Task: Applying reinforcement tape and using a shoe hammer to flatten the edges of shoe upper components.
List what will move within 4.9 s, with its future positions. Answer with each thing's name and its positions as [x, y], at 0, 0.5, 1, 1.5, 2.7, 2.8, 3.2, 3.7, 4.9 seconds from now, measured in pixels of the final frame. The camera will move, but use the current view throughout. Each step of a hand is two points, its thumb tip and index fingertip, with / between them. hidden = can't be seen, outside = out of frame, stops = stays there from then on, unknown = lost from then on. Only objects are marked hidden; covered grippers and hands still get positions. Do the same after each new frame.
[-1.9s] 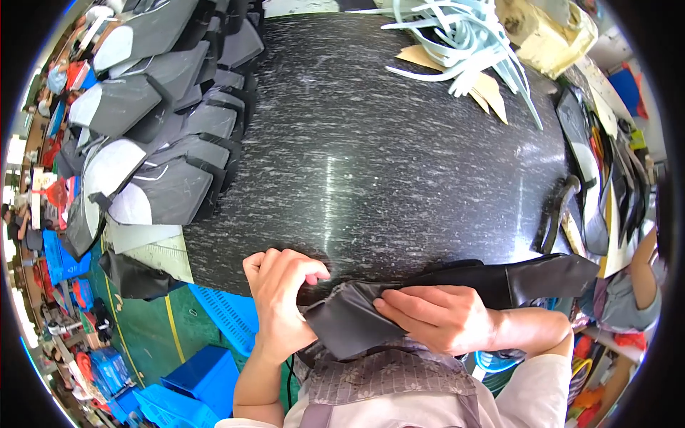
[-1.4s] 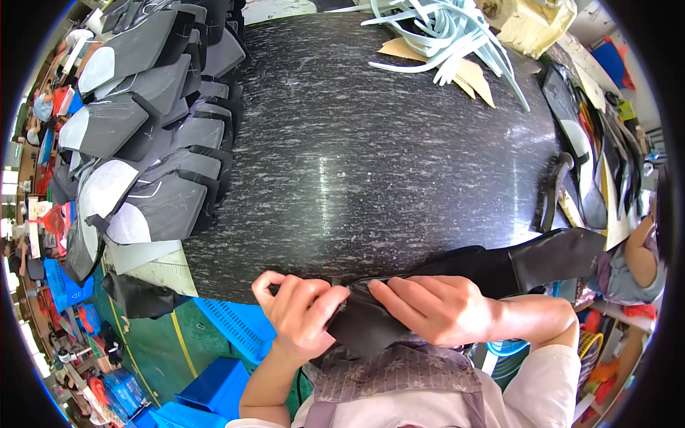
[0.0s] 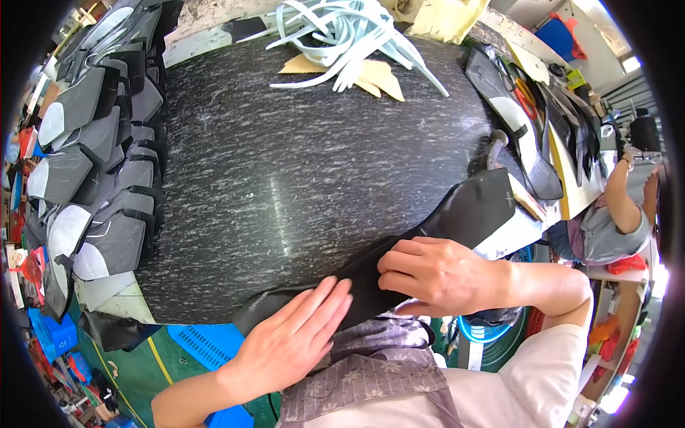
black leather shoe upper: [383, 270] [445, 219] [546, 111] stops
black and grey shoe upper with white patch: [512, 118] [512, 118] [512, 118] [536, 97] [376, 271] [341, 258] [393, 251] stops
black and grey shoe upper with white patch: hidden [518, 90] [518, 90] [527, 76] [191, 99] stops
pale blue reinforcement strip: hidden hidden hidden hidden hidden hidden outside [326, 53] hidden
bundle of pale blue strips: [345, 37] [345, 37] [345, 37] [345, 37] [345, 37] [345, 37] [355, 17] [345, 37] [350, 30]
left hand: [326, 346]/[345, 300] [298, 286]/[332, 257] [356, 256]/[367, 245] [361, 257]/[383, 245] [339, 308]/[348, 254] [343, 319]/[359, 276] [319, 288]/[313, 237] [296, 74]/[308, 61] [297, 342]/[305, 327]
right hand: [401, 302]/[395, 287] [412, 283]/[427, 273] [542, 112]/[553, 102] [532, 133]/[554, 104] [362, 299]/[337, 251] [377, 133]/[365, 97] outside [514, 38]/[517, 20] [371, 328]/[365, 320]

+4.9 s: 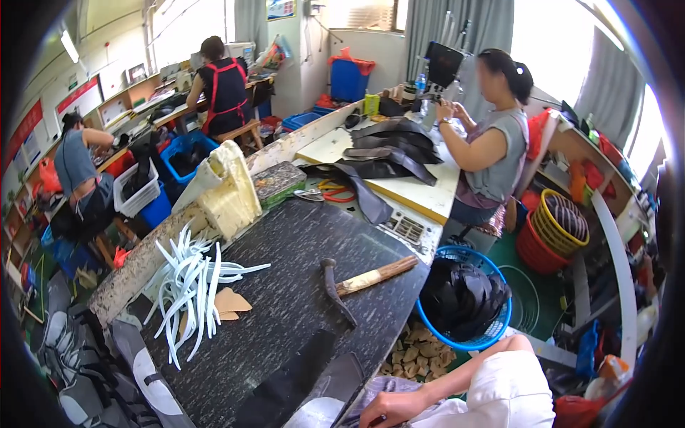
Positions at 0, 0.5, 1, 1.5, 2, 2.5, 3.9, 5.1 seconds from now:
pale blue reinforcement strip: hidden hidden hidden hidden hidden outside [301, 404] [287, 417]
left hand: outside outside [280, 407]/[280, 405] [265, 395]/[263, 392] [229, 394]/[228, 394] outside outside/[287, 424] outside
right hand: outside [379, 387]/[376, 385] [392, 367]/[392, 368] [398, 360]/[396, 359] [358, 344]/[357, 345] [399, 358]/[395, 355] [326, 381]/[307, 376] outside

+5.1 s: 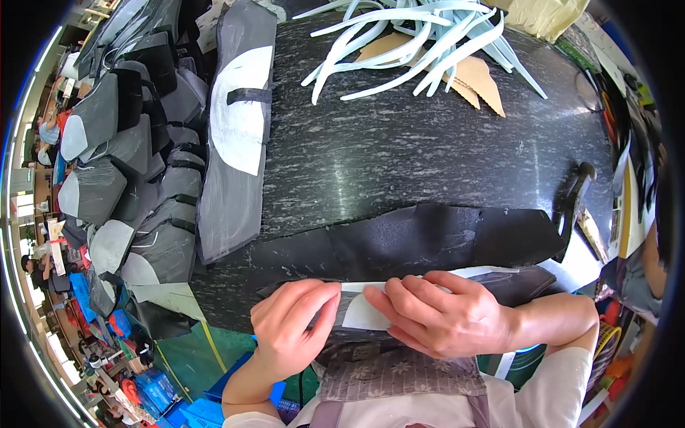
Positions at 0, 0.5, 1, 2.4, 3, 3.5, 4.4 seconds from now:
black and grey shoe upper with white patch: [396, 267] [397, 265] [402, 271] [406, 298] [412, 311] [423, 306] [436, 305]
pale blue reinforcement strip: [412, 280] [413, 278] [417, 279] [355, 299] [330, 330] [317, 311] hidden
left hand: [332, 297]/[334, 286] [318, 284]/[317, 272] [374, 337]/[390, 303] [452, 304]/[478, 266] [454, 322]/[472, 291] [403, 312]/[409, 297] [383, 321]/[397, 304]
right hand: [402, 321]/[381, 290] [387, 324]/[359, 285] [431, 334]/[418, 313] [493, 273]/[508, 253] [512, 281]/[503, 269] [468, 331]/[460, 292] [465, 324]/[450, 303]

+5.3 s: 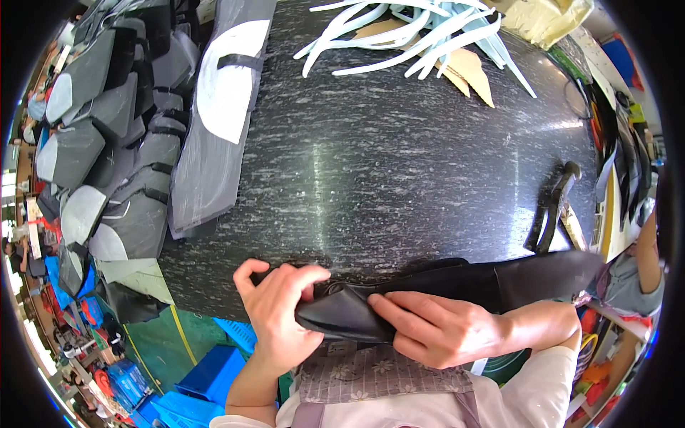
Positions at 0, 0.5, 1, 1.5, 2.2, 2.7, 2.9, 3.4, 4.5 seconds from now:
black and grey shoe upper with white patch: [433, 291] [425, 291] [423, 290] [421, 288] [422, 282] [448, 255] [514, 264] [620, 128] [615, 147]
black and grey shoe upper with white patch: [227, 91] [227, 91] [227, 91] [227, 91] [227, 91] [227, 91] [227, 91] [234, 47] [384, 265]
bundle of pale blue strips: [428, 30] [428, 30] [428, 30] [428, 30] [428, 30] [428, 30] [428, 30] [428, 30] outside
left hand: [322, 308]/[324, 276] [322, 298]/[292, 271] [311, 303]/[294, 281] [287, 305]/[306, 278] [348, 340]/[359, 302] [371, 321]/[405, 295] [340, 281]/[366, 229] [285, 107]/[252, 44] [430, 40]/[434, 22]
right hand: [405, 334]/[407, 321] [394, 329]/[393, 316] [372, 325]/[369, 311] [374, 321]/[351, 301] [435, 315]/[441, 300] [435, 312]/[439, 305] [536, 275]/[552, 271] [607, 130]/[620, 124] [456, 24]/[460, 9]

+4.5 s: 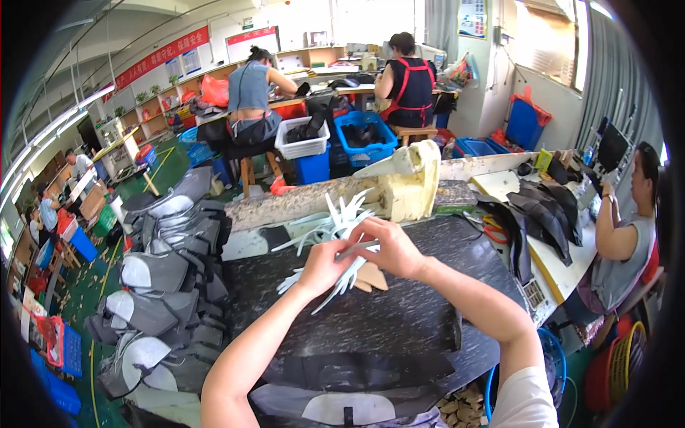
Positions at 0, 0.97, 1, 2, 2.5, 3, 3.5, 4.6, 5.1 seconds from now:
pale blue reinforcement strip: [353, 253] [292, 223] [286, 218] [322, 364] [388, 426] [394, 391] [392, 391] [369, 395] [361, 394]
left hand: [352, 261]/[353, 247] [285, 229]/[290, 220] [279, 224]/[281, 216] [311, 390]/[319, 384] outside/[363, 423] [364, 408]/[370, 398] [364, 410]/[368, 400] [344, 407]/[343, 396] [321, 405]/[323, 399]
right hand: [357, 251]/[357, 242] outside/[357, 416] outside/[356, 418] [378, 382]/[350, 327] [419, 425]/[411, 420] [421, 384]/[424, 377] [419, 382]/[420, 373] [388, 416]/[375, 402] [370, 427]/[353, 404]

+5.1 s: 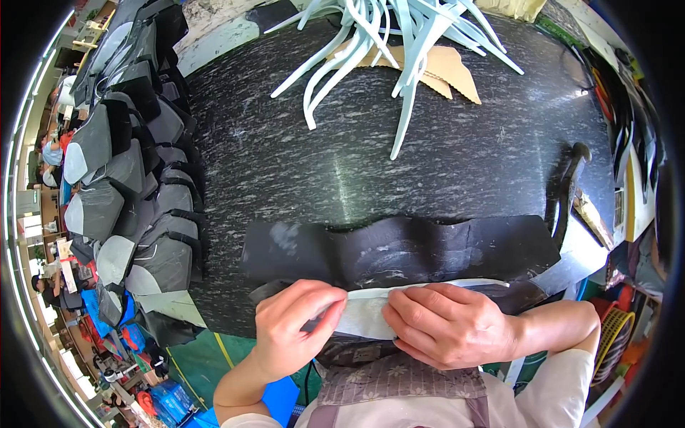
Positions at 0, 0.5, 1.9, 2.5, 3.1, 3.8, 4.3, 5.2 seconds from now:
black and grey shoe upper with white patch: [396, 278] [389, 276] [369, 273] [363, 306] [376, 323] [368, 318] [387, 307] [453, 283]
pale blue reinforcement strip: [401, 288] [388, 289] [299, 284] [301, 310] [300, 333] [302, 322] [288, 291] hidden
left hand: [340, 301]/[343, 296] [314, 294]/[314, 285] [405, 306]/[408, 298] [424, 308]/[444, 273] [424, 332]/[447, 302] [397, 345]/[400, 320] [367, 326]/[373, 305] [387, 331]/[396, 305]
right hand: [404, 338]/[387, 306] [374, 341]/[351, 294] [391, 340]/[380, 323] [461, 313]/[459, 294] [501, 291]/[490, 282] [430, 351]/[429, 297] [446, 334]/[419, 316] [451, 329]/[451, 316]

